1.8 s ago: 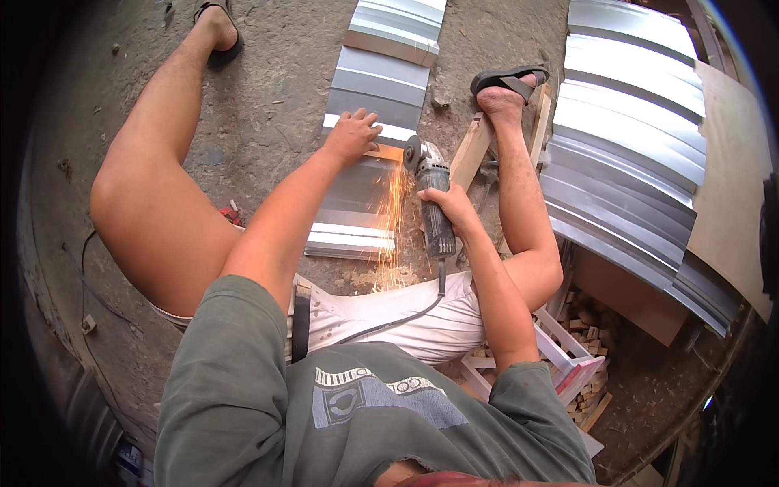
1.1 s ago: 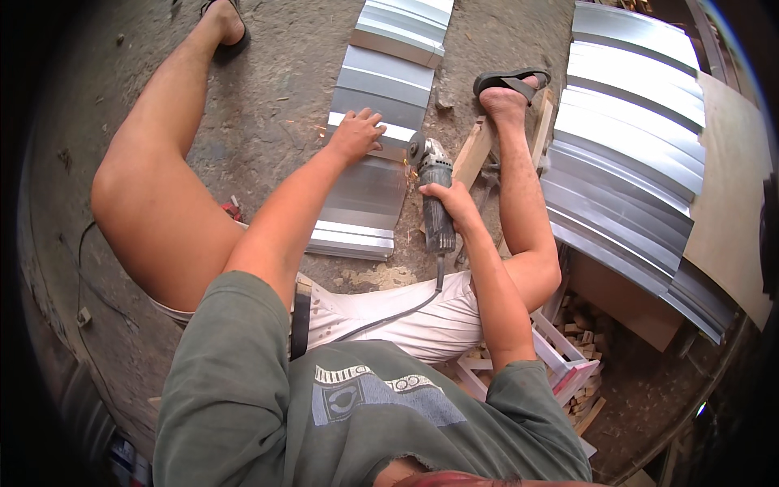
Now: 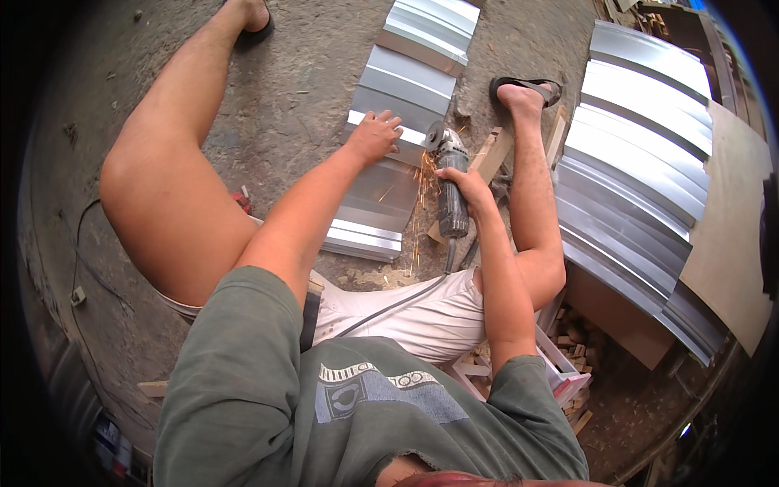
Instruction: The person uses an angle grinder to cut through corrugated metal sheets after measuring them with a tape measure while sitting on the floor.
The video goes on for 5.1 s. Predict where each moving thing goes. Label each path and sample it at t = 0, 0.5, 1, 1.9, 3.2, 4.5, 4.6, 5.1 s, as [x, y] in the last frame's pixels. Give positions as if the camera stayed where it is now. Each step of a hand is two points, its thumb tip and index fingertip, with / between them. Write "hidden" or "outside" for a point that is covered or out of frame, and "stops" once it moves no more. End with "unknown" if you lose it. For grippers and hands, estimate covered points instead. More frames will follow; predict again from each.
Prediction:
corded angle grinder: [452, 179] [453, 177] [452, 174] [453, 185] [448, 203] [477, 200] [481, 197] [492, 190]
right hand: [440, 172]/[441, 178] [441, 169]/[444, 175] [440, 166]/[443, 173] [442, 178]/[445, 183] [437, 199]/[439, 206] [469, 194]/[467, 196] [474, 189]/[471, 191] [492, 178]/[484, 180]

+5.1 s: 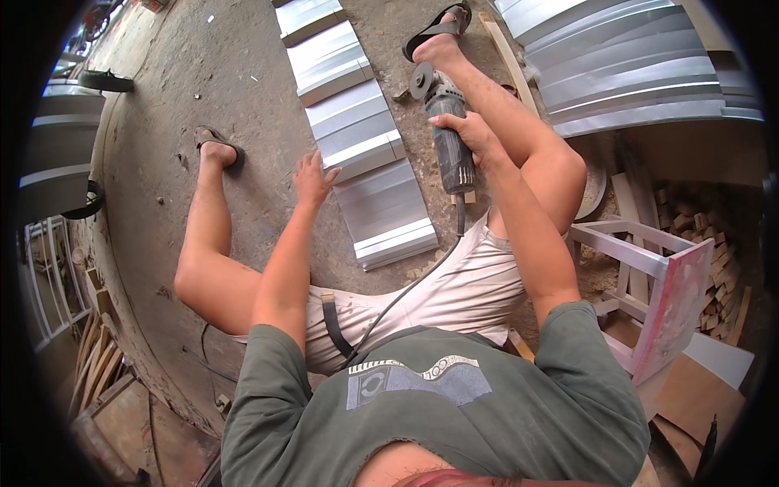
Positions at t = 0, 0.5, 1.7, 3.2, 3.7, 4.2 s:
corded angle grinder: [449, 129] [446, 124] [436, 147] [435, 132] [422, 154] [407, 195]
narrow corrugated metal strip: [347, 116] [348, 115] [347, 114] [325, 121] stops
left hand: [338, 169]/[319, 151] [321, 163]/[317, 176] [333, 164]/[329, 175] [306, 167]/[303, 172] [322, 159]/[298, 149] [338, 181]/[336, 157]
right hand: [435, 121]/[438, 127] [433, 121]/[436, 126] [417, 142]/[427, 144] [448, 102]/[414, 117] [416, 122]/[410, 146] [387, 202]/[402, 183]

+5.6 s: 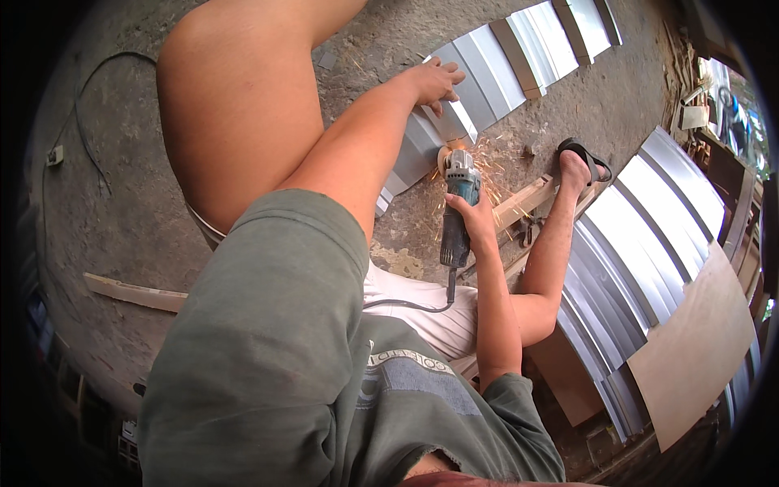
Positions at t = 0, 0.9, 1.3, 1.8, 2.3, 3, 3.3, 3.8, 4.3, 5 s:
corded angle grinder: [459, 203] [460, 201] [460, 199] [461, 197] [515, 209] [515, 153] [502, 152] [491, 149] stops
left hand: [435, 116]/[455, 102] [435, 118]/[454, 103] [436, 117]/[455, 103] [435, 117]/[455, 103] [425, 121]/[444, 109] [416, 112]/[437, 94] stops
right hand: [449, 197]/[459, 190] [450, 195]/[461, 188] [450, 192]/[460, 186] [451, 191]/[461, 185] [506, 206]/[510, 200] [510, 178]/[532, 153] [500, 174]/[519, 149] [489, 172]/[508, 145] stops

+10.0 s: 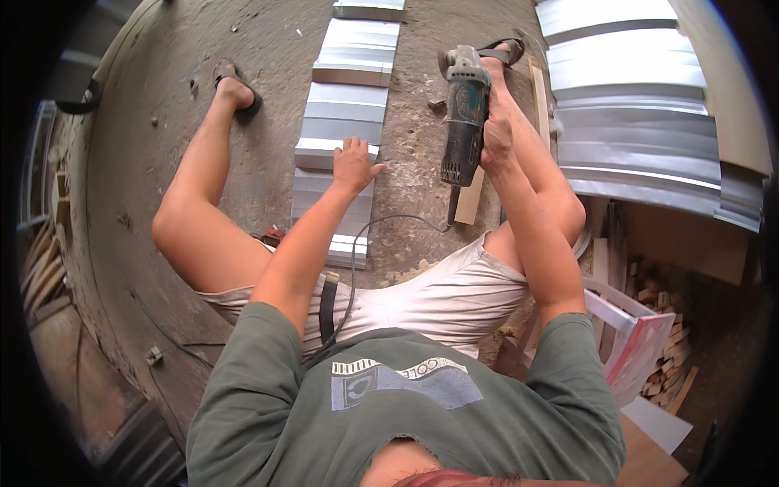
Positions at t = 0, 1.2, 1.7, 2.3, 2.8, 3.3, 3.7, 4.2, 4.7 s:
corded angle grinder: [465, 112] [487, 120] [492, 121] [488, 122] [486, 123] [486, 122] [487, 123] [472, 125] [433, 150]
small metal offcut: hidden [356, 145] [361, 154] [365, 164] [353, 169] [352, 166] [361, 170] [347, 161] [412, 275]
left hand: [381, 166]/[362, 150] [345, 143]/[342, 145] [362, 168]/[362, 167] [354, 165]/[354, 160] [358, 162]/[350, 159] [356, 163]/[349, 161] [367, 167]/[356, 168] [352, 169]/[336, 165] [345, 142]/[325, 101]
right hand: [494, 86]/[461, 83] [524, 98]/[486, 95] [528, 99]/[490, 96] [522, 96]/[487, 94] [516, 97]/[484, 96] [520, 97]/[482, 98] [519, 101]/[481, 96] [498, 105]/[459, 110] [416, 141]/[427, 135]

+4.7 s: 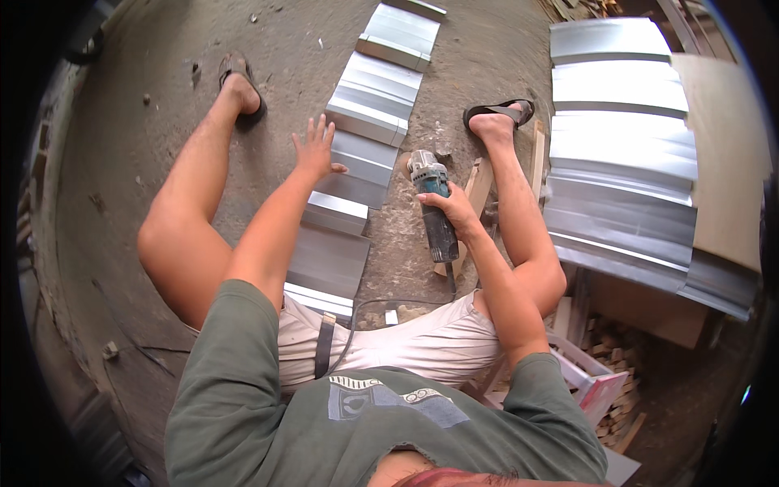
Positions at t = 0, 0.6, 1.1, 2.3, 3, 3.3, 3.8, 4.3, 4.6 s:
corded angle grinder: [435, 205] [445, 192] [436, 191] [430, 163] [430, 161] [429, 163] [428, 167] [426, 174] [425, 175]
left hand: [343, 173]/[330, 125] [357, 147]/[349, 103] [352, 158]/[358, 120] [356, 178]/[366, 123] unknown
right hand: [422, 194]/[430, 188] [439, 174]/[437, 185] [445, 167]/[424, 178] [433, 140]/[416, 155] [435, 140]/[415, 156] [434, 141]/[415, 157] [434, 146]/[414, 161] [432, 151]/[412, 167] [431, 154]/[412, 169]

